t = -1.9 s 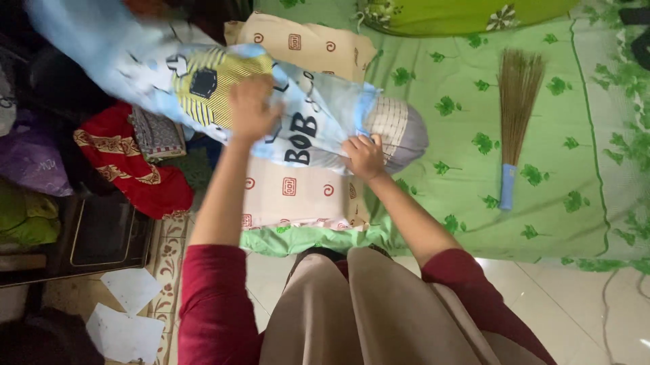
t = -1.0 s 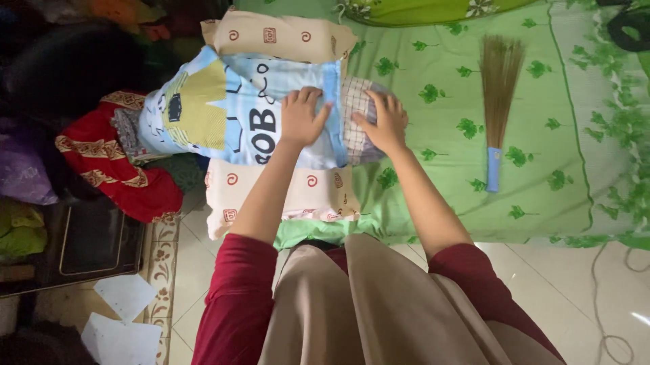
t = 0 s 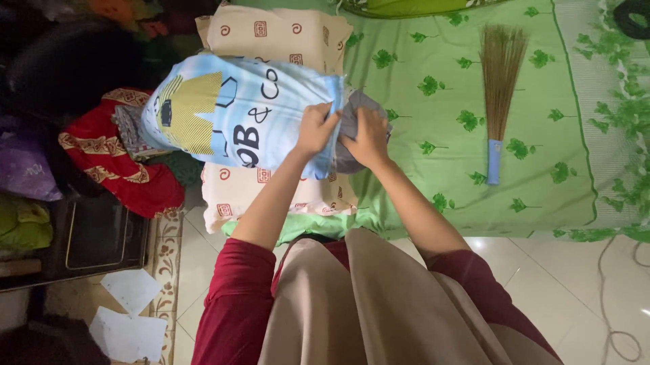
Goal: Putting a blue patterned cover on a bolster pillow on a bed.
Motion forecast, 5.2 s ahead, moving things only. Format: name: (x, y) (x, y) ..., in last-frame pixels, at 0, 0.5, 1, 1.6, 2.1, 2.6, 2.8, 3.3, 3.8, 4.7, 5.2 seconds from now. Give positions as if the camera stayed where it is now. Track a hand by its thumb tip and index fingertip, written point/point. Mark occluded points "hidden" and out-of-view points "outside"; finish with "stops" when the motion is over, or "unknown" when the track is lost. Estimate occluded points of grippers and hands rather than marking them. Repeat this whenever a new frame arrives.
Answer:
blue patterned bolster cover: (244, 112) (243, 115) (248, 114) (254, 113) (246, 108) (244, 119) (247, 119) (251, 119) (252, 125) (260, 129) (257, 133)
grey bolster pillow: (361, 130) (358, 136) (353, 131) (362, 128) (356, 102) (361, 117) (359, 120) (362, 130) (361, 139) (365, 140) (371, 146)
left hand: (339, 111)/(334, 116) (346, 100)/(316, 84) (351, 70)/(344, 76) (335, 149)/(328, 126) (337, 128)/(331, 126) (347, 151)/(337, 145) (344, 121)/(329, 113) (333, 99)/(322, 104) (343, 111)/(344, 114) (234, 82)/(222, 73) (222, 82)/(213, 93)
right hand: (340, 136)/(355, 110) (346, 129)/(367, 100) (346, 109)/(350, 85) (360, 118)/(384, 99) (341, 115)/(370, 90) (349, 136)/(376, 117) (348, 138)/(375, 116) (368, 122)/(386, 90) (366, 126)/(356, 98) (349, 122)/(360, 111) (344, 117)/(350, 87)

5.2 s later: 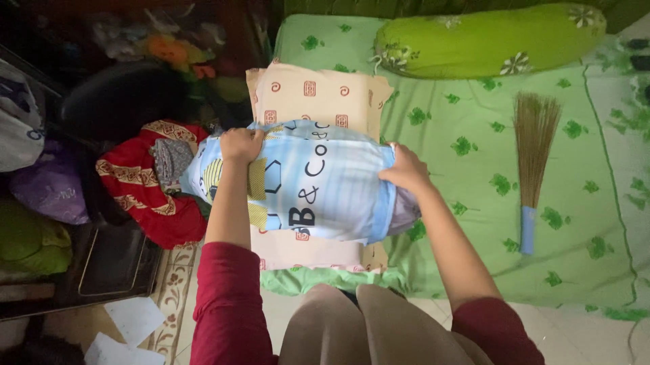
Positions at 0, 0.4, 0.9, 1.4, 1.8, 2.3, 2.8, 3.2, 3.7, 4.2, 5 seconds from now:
blue patterned bolster cover: (290, 180) (286, 192) (226, 145) (251, 176) (253, 170) (265, 168) (265, 176) (258, 169) (262, 171) (257, 161) (264, 175)
grey bolster pillow: (404, 205) (411, 213) (413, 147) (383, 180) (378, 174) (370, 194) (373, 201) (365, 164) (372, 183) (365, 177) (369, 191)
left hand: (262, 129)/(251, 137) (230, 144)/(227, 157) (192, 163)/(200, 172) (319, 182)/(314, 179) (354, 193)/(336, 192) (368, 189)/(358, 188) (351, 225)/(336, 216) (351, 197)/(344, 201) (359, 202)/(346, 204) (352, 166)/(346, 162) (372, 189)/(361, 183)
right hand: (380, 175)/(387, 145) (374, 183)/(377, 174) (366, 185)/(369, 185) (347, 224)/(344, 218) (372, 189)/(400, 154) (361, 192)/(379, 165) (356, 225)/(389, 186) (354, 182)/(372, 159) (376, 196)/(383, 173) (360, 188)/(377, 164) (374, 191)/(379, 176)

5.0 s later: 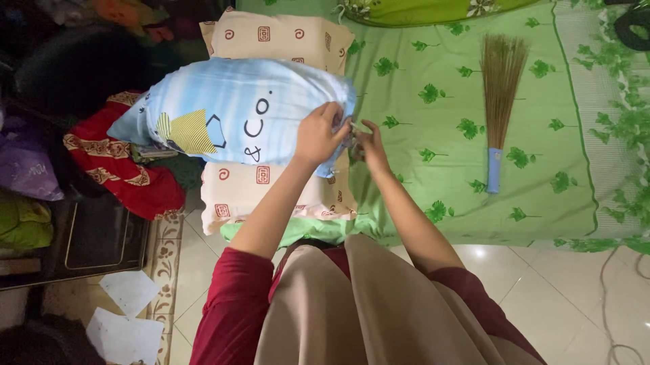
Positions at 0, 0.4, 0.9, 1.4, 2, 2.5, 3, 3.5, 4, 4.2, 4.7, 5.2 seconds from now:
blue patterned bolster cover: (240, 112) (245, 109) (239, 103) (234, 103) (233, 114) (237, 117) (249, 113) (247, 107) (248, 108) (252, 106) (255, 108) (263, 111)
grey bolster pillow: (351, 136) (342, 130) (326, 120) (326, 116) (333, 132) hidden hidden hidden hidden hidden hidden hidden
left hand: (348, 121)/(338, 117) (344, 136)/(333, 103) (308, 117)/(311, 92) (311, 118)/(319, 109) (320, 147)/(325, 116) (331, 137)/(324, 137) (352, 112)/(345, 112) (342, 118)/(351, 110) (337, 123)/(347, 117) (338, 126)/(347, 120) (374, 151)/(375, 122) (372, 151)/(380, 126)
right hand: (356, 134)/(362, 120) (352, 134)/(349, 122) (341, 136)/(337, 126) (337, 130)/(329, 129) (332, 138)/(338, 115) (326, 146)/(335, 116) (358, 143)/(364, 126) (345, 156)/(346, 154) (383, 139)/(383, 140) (419, 123)/(419, 121) (413, 116)/(407, 118) (464, 116)/(459, 125)

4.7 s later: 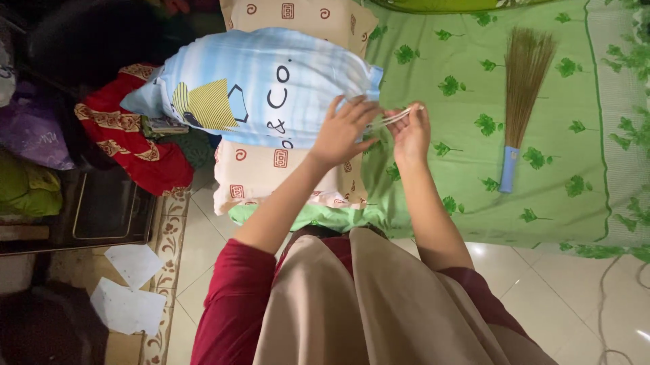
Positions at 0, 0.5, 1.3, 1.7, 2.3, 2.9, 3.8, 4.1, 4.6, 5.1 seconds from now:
blue patterned bolster cover: (256, 87) (265, 91) (265, 112) (267, 106) (340, 69) (308, 84) (286, 108) (285, 102) (266, 99) (267, 95)
left hand: (376, 139)/(379, 109) (374, 139)/(383, 114) (213, 118)/(218, 132) (203, 118)/(215, 121) (316, 99)/(321, 102) (299, 81)/(279, 52) (232, 48)/(223, 52) (223, 38)/(222, 41) (246, 61)/(223, 33) (255, 74)/(260, 52)
right hand: (418, 106)/(411, 108) (469, 109)/(463, 118) (349, 137)/(369, 96) (359, 125)/(375, 101) (564, 91)/(587, 72) (397, 100)/(411, 82) (358, 65)/(368, 66) (363, 60)/(367, 61) (276, 50)/(282, 45) (297, 33)/(303, 36)

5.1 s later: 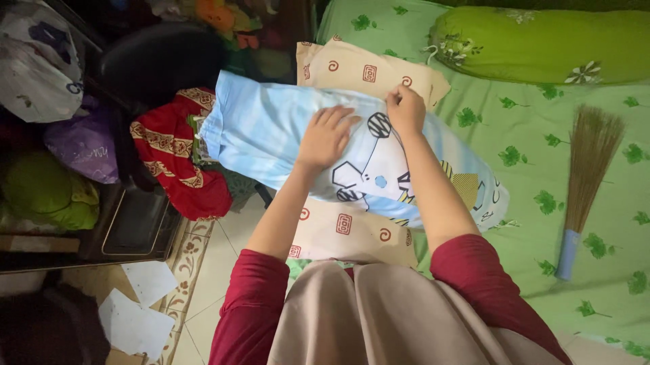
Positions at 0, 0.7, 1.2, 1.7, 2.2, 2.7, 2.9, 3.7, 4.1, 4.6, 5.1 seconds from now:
blue patterned bolster cover: (350, 150) (353, 160) (417, 139) (416, 156) (417, 155) (404, 163) (396, 164) (403, 162) (402, 164) (403, 165) (398, 167)
grey bolster pillow: hidden hidden hidden (325, 159) (313, 184) (239, 198) (239, 185) (239, 199) stops
left hand: (349, 133)/(359, 113) (317, 93)/(305, 107) (375, 69)/(360, 96) (354, 117)/(329, 107) (285, 111)/(290, 125) (281, 152)/(284, 141) (297, 169)/(296, 153) (295, 169)/(304, 176) (312, 191)/(307, 194) (311, 200)/(312, 205) (321, 187)/(323, 191)
right hand: (388, 93)/(393, 97) (438, 130)/(437, 142) (558, 79)/(555, 110) (442, 150)/(447, 133) (369, 151)/(375, 125) (301, 155)/(309, 129) (318, 150)/(323, 138) (309, 126)/(313, 128) (315, 118)/(312, 122) (319, 159)/(316, 158) (325, 151)/(322, 140)

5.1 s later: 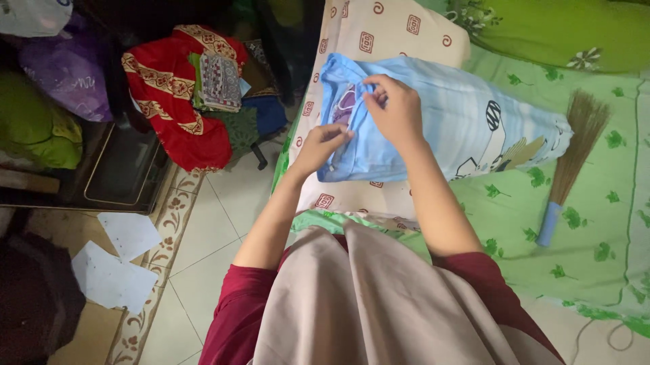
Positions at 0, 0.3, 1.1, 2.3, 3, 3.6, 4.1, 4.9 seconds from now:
left hand: (350, 137)/(350, 142) (355, 108)/(347, 104) (344, 93)/(336, 102) (317, 138)/(315, 132) (298, 101)/(298, 98) (273, 81)/(274, 84) (247, 75)/(247, 78) (304, 106)/(294, 135)
right hand: (366, 95)/(365, 82) (362, 93)/(367, 79) (351, 101)/(356, 103) (337, 99)/(343, 86) (326, 121)/(327, 111) (325, 121)/(328, 118) (334, 115)/(334, 117) (323, 125)/(323, 122)

